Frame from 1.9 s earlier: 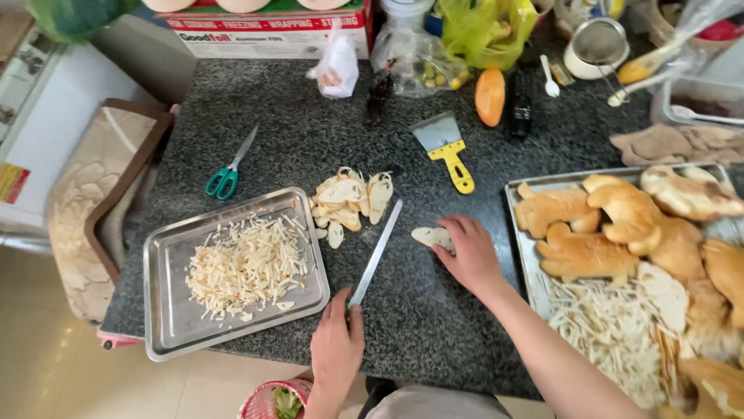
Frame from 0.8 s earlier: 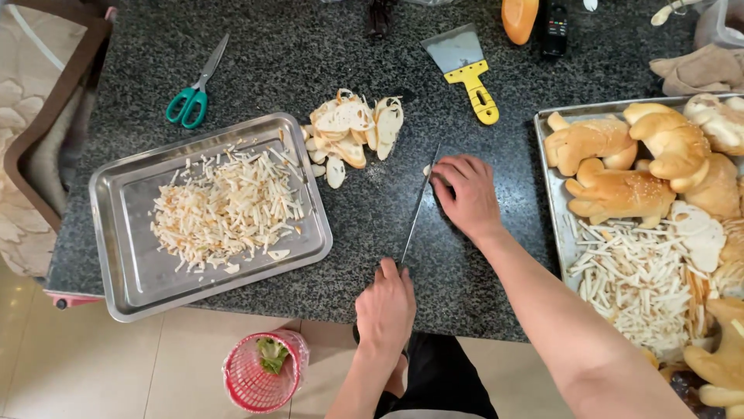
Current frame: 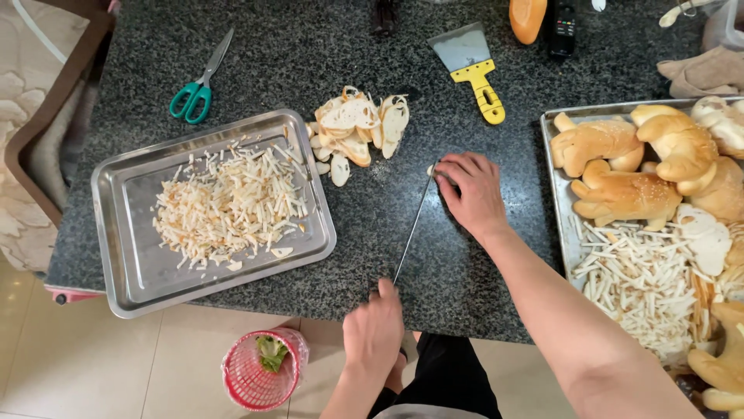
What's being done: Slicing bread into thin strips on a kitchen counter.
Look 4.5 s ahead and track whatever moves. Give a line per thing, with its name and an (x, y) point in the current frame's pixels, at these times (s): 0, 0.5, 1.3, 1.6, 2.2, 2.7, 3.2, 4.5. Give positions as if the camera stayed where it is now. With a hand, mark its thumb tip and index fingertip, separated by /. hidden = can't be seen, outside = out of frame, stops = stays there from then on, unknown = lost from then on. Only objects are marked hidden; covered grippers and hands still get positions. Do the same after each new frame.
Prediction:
left hand: (385, 298)/(380, 297) (401, 278)/(390, 282) (398, 282)/(391, 281) (389, 304)/(382, 308) (399, 279)/(391, 283) (397, 283)/(389, 292) (392, 295)/(382, 300) (401, 292)/(392, 294)

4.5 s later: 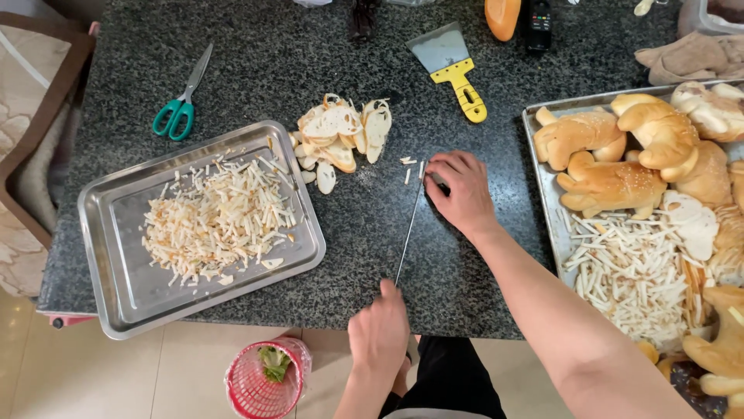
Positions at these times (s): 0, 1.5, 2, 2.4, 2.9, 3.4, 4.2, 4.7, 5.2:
left hand: (393, 295)/(384, 298) (398, 281)/(390, 284) (393, 289)/(384, 293) (395, 283)/(385, 286) (395, 285)/(388, 286) (388, 309)/(380, 312) (399, 283)/(390, 287) (397, 289)/(392, 288) (389, 298)/(382, 302)

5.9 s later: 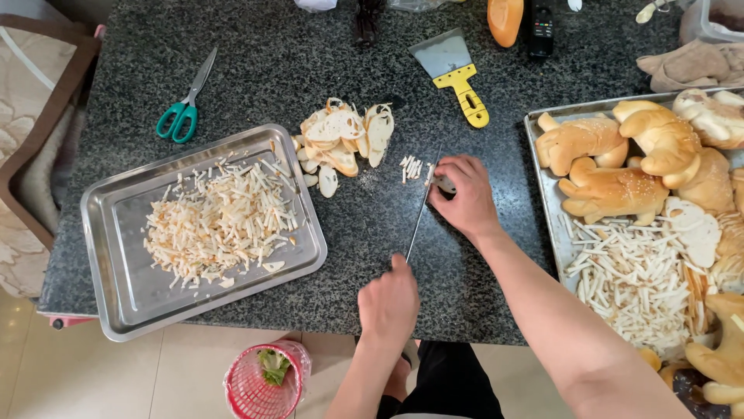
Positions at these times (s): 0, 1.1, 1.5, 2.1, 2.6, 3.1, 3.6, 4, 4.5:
long bread knife: (414, 234) (406, 247) (412, 243) (415, 239) (402, 252) (415, 247) (418, 233) (416, 241) (406, 251)
left hand: (400, 279)/(395, 274) (396, 287)/(388, 291) (401, 282)/(391, 283) (404, 284)/(389, 265) (394, 295)/(383, 297) (405, 287)/(395, 290) (402, 272)/(396, 259) (403, 283)/(397, 277) (396, 292)/(389, 297)

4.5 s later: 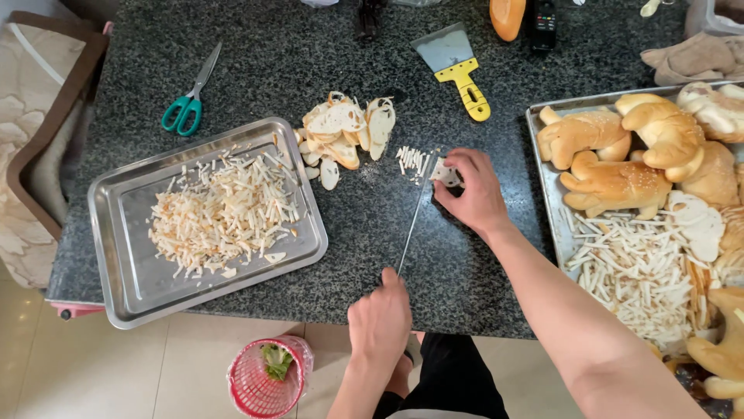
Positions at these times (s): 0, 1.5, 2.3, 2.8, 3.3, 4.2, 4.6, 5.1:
long bread knife: (407, 244) (409, 260) (418, 237) (419, 238) (407, 250) (420, 231) (420, 237) (412, 242)
left hand: (396, 284)/(389, 289) (395, 307)/(386, 310) (406, 278)/(398, 282) (405, 284)/(397, 280) (397, 289)/(388, 293) (402, 276)/(395, 265) (399, 282)/(396, 279) (401, 282)/(393, 287)

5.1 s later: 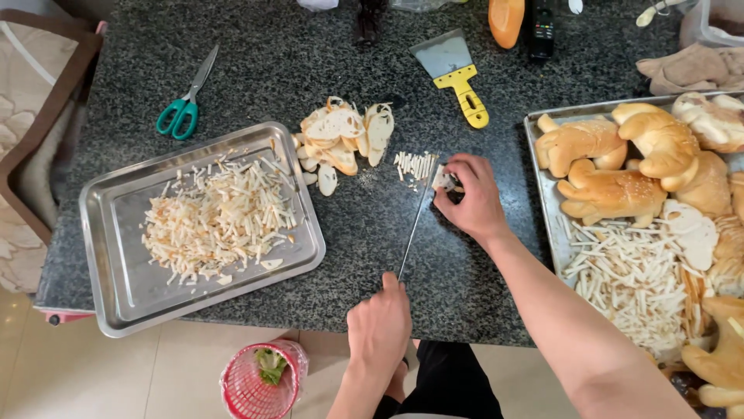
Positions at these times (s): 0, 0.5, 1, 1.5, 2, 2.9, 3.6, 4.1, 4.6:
long bread knife: (408, 249) (418, 239) (419, 241) (406, 255) (417, 244) (409, 270) (412, 258) (416, 248) (419, 242)
left hand: (397, 289)/(388, 294) (403, 283)/(397, 280) (400, 286)/(397, 282) (394, 298)/(386, 303) (407, 283)/(396, 284) (391, 319)/(383, 321) (400, 299)/(390, 300) (404, 286)/(395, 287) (405, 284)/(395, 285)

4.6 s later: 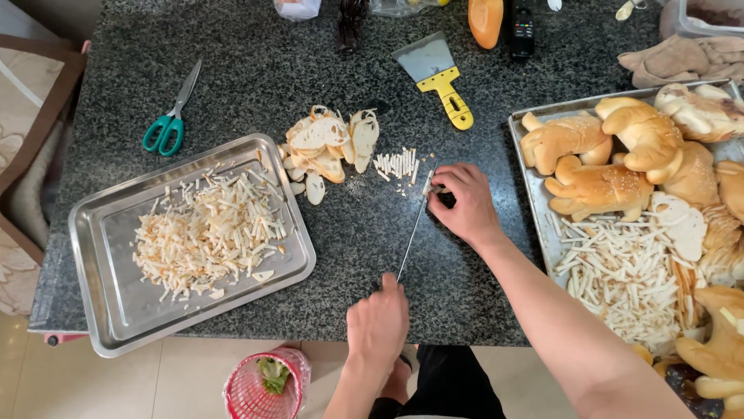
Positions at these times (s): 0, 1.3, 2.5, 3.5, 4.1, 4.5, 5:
long bread knife: (408, 249) (410, 254) (410, 253) (413, 256) (412, 257) (412, 258) (404, 278)
left hand: (396, 291)/(386, 293) (400, 294)/(391, 298) (400, 294)/(391, 295) (404, 298)/(392, 298) (401, 297)/(391, 298) (402, 299)/(391, 299) (390, 322)/(380, 324)
right hand: (433, 196)/(435, 185) (433, 195)/(437, 182) (435, 194)/(435, 185) (443, 192)/(450, 178) (440, 189)/(446, 181) stops

